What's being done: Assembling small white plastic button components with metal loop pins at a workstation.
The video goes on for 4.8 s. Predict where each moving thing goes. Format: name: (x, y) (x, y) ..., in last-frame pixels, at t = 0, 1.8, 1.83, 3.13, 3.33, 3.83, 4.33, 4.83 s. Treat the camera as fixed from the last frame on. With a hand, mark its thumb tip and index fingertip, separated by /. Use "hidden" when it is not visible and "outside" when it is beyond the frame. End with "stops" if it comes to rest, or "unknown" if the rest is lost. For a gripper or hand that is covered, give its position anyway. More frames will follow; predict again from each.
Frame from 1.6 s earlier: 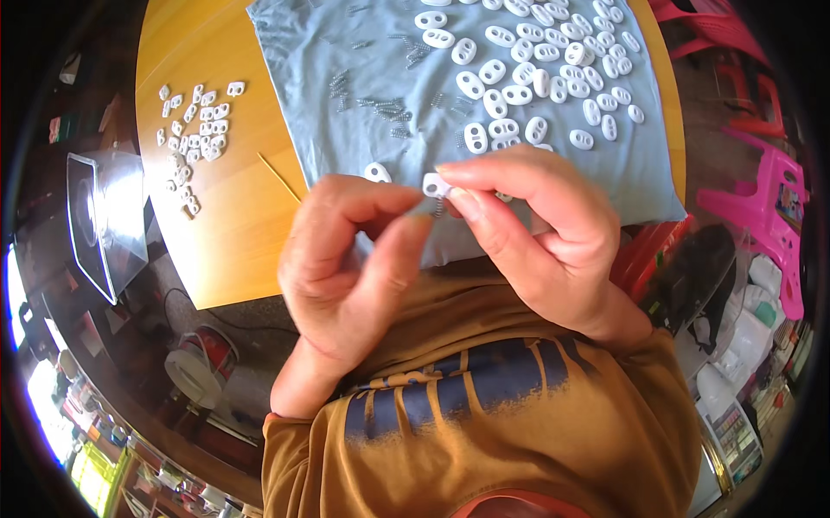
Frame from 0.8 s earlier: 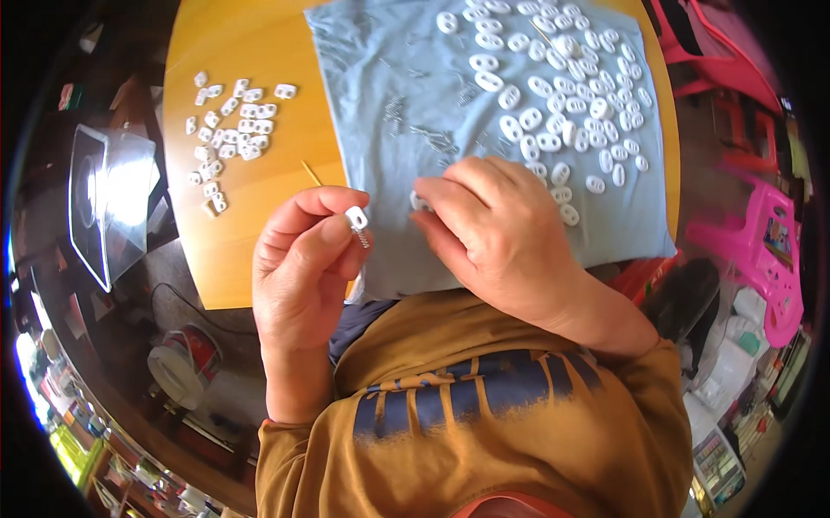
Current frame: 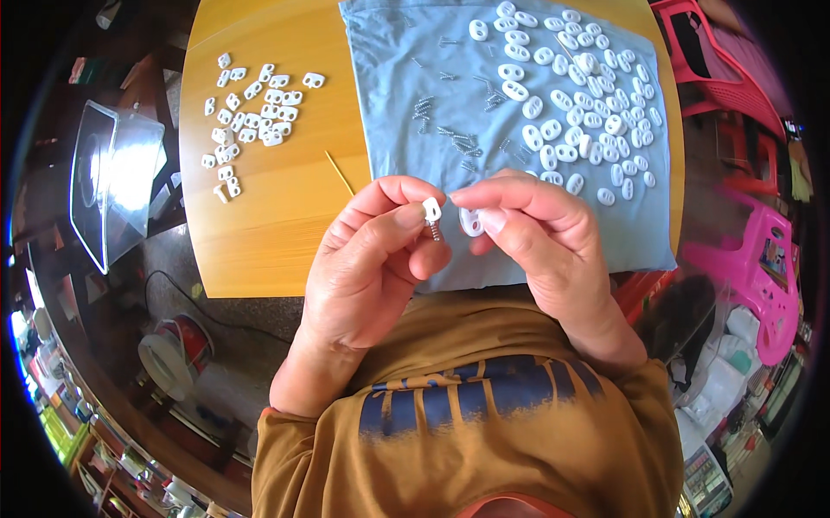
white plastic insert with spring: (432, 212) (469, 232) (467, 231) (483, 258) (489, 259) (488, 262) (485, 260) (465, 234)
white oval two-hole shell: (472, 220) (485, 225) (483, 226) (486, 251) (491, 253) (490, 250) (486, 249) (464, 226)
left hand: (404, 207)/(432, 188) (457, 251)/(459, 198) (457, 252)/(458, 195) (470, 266)/(477, 230) (474, 267)/(479, 236) (474, 272)/(471, 234) (469, 271)/(469, 226) (442, 246)/(447, 200)
right hand: (493, 216)/(463, 192) (497, 237)/(474, 187) (490, 243)/(475, 186) (487, 263)/(475, 208) (492, 262)/(481, 210) (492, 271)/(494, 221) (489, 267)/(493, 222) (491, 266)/(502, 215)

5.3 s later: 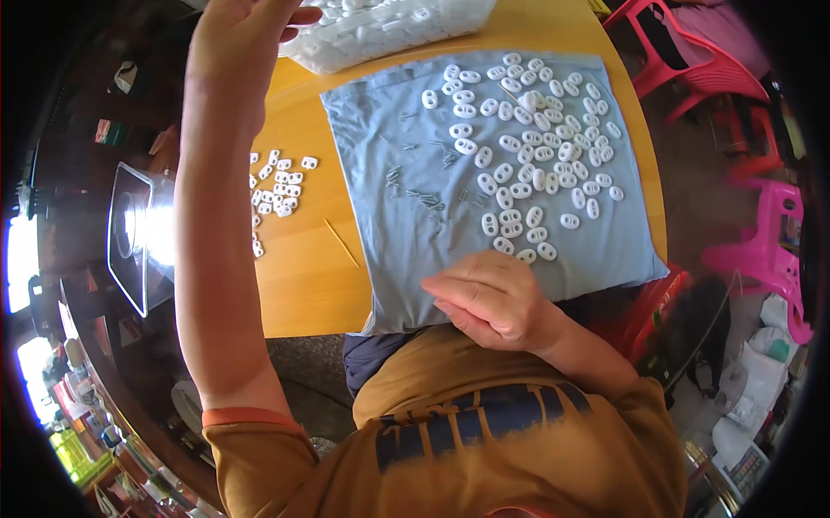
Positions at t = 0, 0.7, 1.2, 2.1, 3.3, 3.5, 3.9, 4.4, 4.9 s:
small metal spring: hidden hidden hidden hidden (472, 271) (475, 271) (455, 273) (449, 283) (444, 289)
white two-hole plastic insert: (310, 163) (310, 163) (310, 163) (310, 163) (318, 166) (349, 194) (432, 274) (437, 282) (433, 287)
left hand: outside (463, 223)/(472, 207) (470, 210)/(466, 205) (438, 290)/(442, 275) (310, 161)/(303, 157) (318, 167)/(313, 160) (420, 274)/(426, 254) (423, 286)/(428, 266) (419, 293)/(421, 272)
right hand: (445, 297)/(436, 283) (449, 324)/(442, 310) (451, 319)/(444, 304) (465, 288)/(455, 285) (479, 281)/(471, 266) (483, 280)/(475, 268) (467, 277)/(458, 270) (462, 287)/(453, 279) (454, 294)/(450, 286)

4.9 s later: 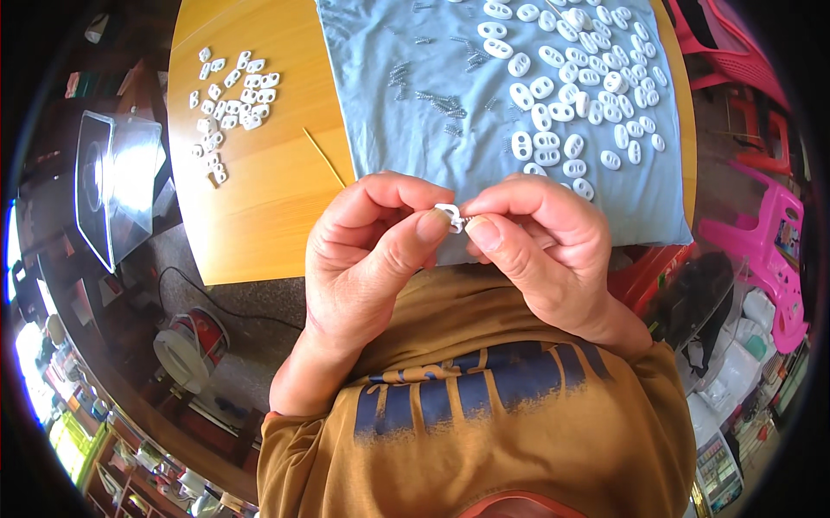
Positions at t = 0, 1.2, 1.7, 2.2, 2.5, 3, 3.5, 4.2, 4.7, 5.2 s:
small metal spring: (464, 221) (473, 222) (474, 222) (463, 211) (456, 206) (448, 205) (459, 205) (457, 197) (458, 199) (463, 202)
white two-hole plastic insert: (450, 218) (459, 219) (457, 219) (447, 216) (437, 207) (430, 207) (440, 207) (439, 204) (442, 205) (450, 205)
white oval two-hole shell: (521, 96) (521, 96) (521, 96) (521, 96) (521, 96) (514, 100) (496, 168) (481, 180) (497, 177) (483, 191)
left hand: (431, 224)/(433, 195) (444, 231)/(445, 209) (441, 232)/(433, 208) (443, 234)/(427, 208) (430, 223)/(414, 195) (421, 219)/(405, 194) (429, 220)/(421, 176) (433, 220)/(424, 182) (436, 217)/(426, 179) (447, 220)/(438, 182)
right hand: (479, 229)/(472, 218) (481, 227)/(476, 215) (484, 226)/(485, 214) (474, 221)/(479, 216) (529, 132)/(544, 116) (523, 109)/(530, 96) (522, 173)/(498, 140) (501, 204)/(473, 158) (507, 179)/(472, 159) (505, 185)/(473, 165)

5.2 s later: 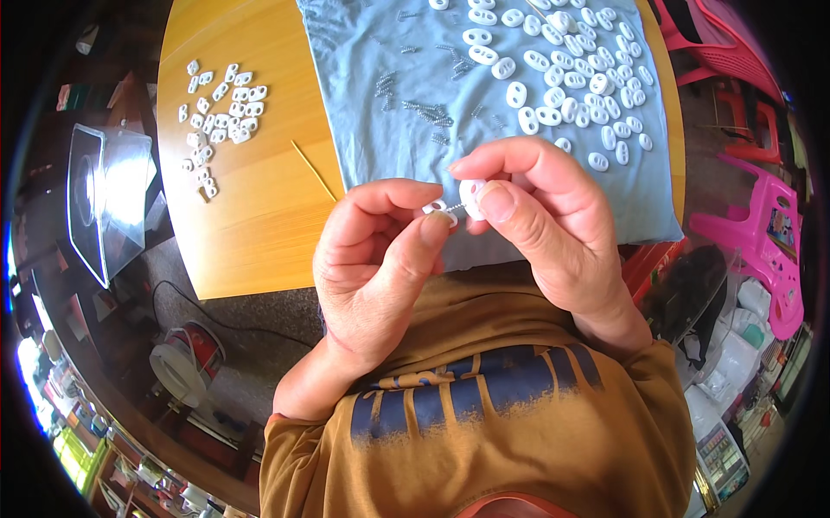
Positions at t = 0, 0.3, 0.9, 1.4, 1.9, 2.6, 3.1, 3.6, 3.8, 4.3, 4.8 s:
white two-hole plastic insert: (440, 212) (438, 213) (447, 215) (455, 219) (453, 218) (457, 222) (451, 217) (461, 219) (463, 219) (462, 231) (441, 232)
white oval two-hole shell: (472, 198) (472, 197) (461, 203) (463, 206) (465, 206) (465, 200) (460, 201) (463, 202) (465, 202) (460, 217) (437, 219)
left hand: (437, 228)/(427, 190) (437, 228)/(427, 192) (442, 232)/(435, 197) (451, 240)/(431, 192) (436, 240)/(427, 202) (444, 245)/(428, 216) (441, 242)/(423, 198) (445, 245)/(427, 170) (445, 248)/(430, 170) (442, 264)/(435, 193) (421, 255)/(413, 194)
right hand: (494, 191)/(461, 172) (484, 195)/(462, 174) (469, 202)/(462, 180) (474, 211)/(462, 185) (471, 229)/(446, 164) (476, 212)/(456, 162) (476, 209)/(450, 163) (465, 239)/(445, 160) (465, 242)/(448, 159) (461, 255)/(435, 177) (438, 255)/(418, 180)

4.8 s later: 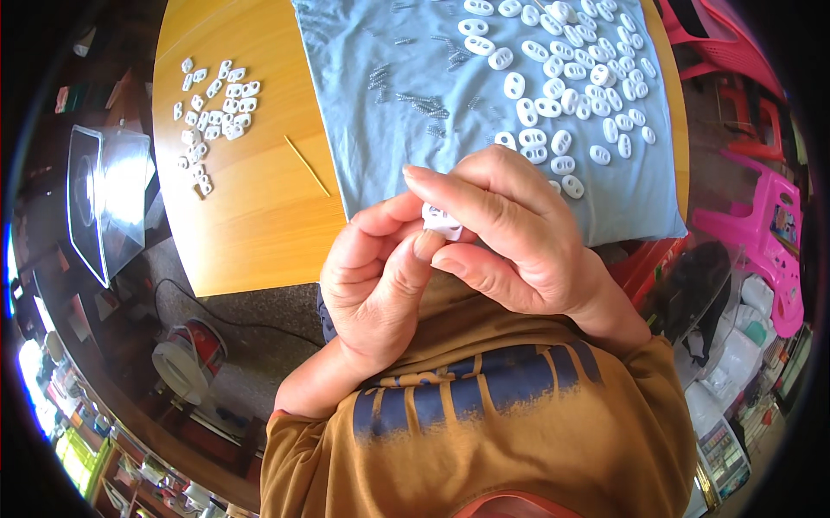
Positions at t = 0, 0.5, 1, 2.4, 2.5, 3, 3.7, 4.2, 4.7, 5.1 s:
small metal spring: hidden hidden hidden hidden hidden (457, 215) (445, 202) (442, 190) (435, 198) (430, 206)
white two-hole plastic insert: (442, 227) (461, 241) (447, 233) (446, 230) (448, 227) (455, 231) (457, 215) (446, 211) (421, 202) (411, 206)
white oval two-hole shell: (438, 214) (459, 230) (450, 226) (445, 216) (446, 210) (448, 199) (465, 176) (460, 187) (448, 195) (454, 183)
left hand: (422, 251)/(414, 188) (429, 261)/(427, 199) (432, 246)/(422, 196) (438, 246)/(405, 200) (443, 238)/(410, 184) (453, 246)/(412, 184) (455, 240)/(434, 208) (450, 233)/(417, 205) (426, 215)/(403, 199) (388, 202)/(398, 196)
right hand: (440, 251)/(418, 173) (455, 269)/(434, 194) (468, 240)/(436, 204) (472, 216)/(447, 187) (479, 211)/(455, 178) (483, 201)/(458, 172) (502, 172)/(464, 146) (493, 182)/(459, 161) (479, 196)/(454, 167) (491, 187)/(462, 156)

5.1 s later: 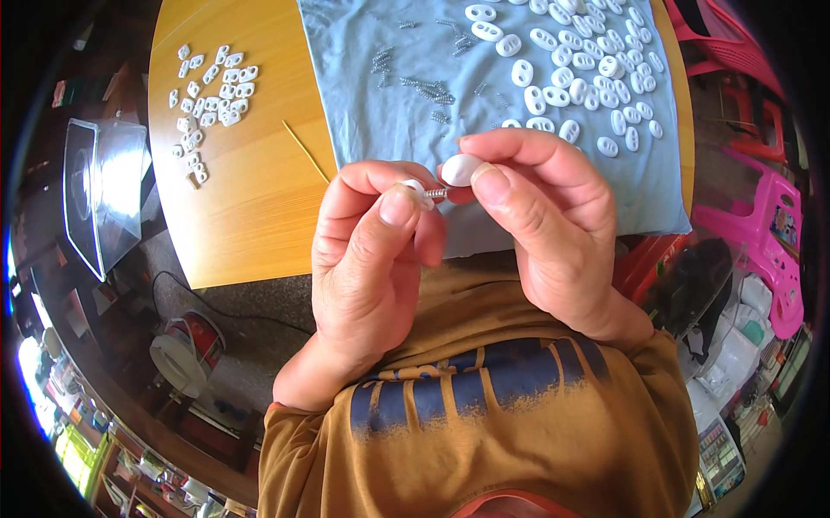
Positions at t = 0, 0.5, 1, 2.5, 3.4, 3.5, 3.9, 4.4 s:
white two-hole plastic insert: (416, 194) (435, 194) (437, 201) (453, 205) (458, 215) (458, 216) (455, 223) (432, 195)
white oval two-hole shell: (462, 170) (461, 166) (455, 171) (459, 183) (457, 199) (458, 201) (457, 217) (431, 184)
left hand: (392, 190)/(402, 183) (423, 196)/(422, 175) (435, 216)/(427, 196) (451, 235)/(424, 144) (441, 241)/(432, 166) (441, 240)/(434, 172) (445, 249)/(441, 191) (408, 214)/(406, 155)
right hand: (501, 175)/(471, 142) (502, 169)/(477, 141) (484, 182)/(472, 154) (481, 197)/(476, 165) (460, 222)/(445, 164) (461, 221)/(447, 165) (464, 228)/(451, 186) (479, 228)/(473, 159)

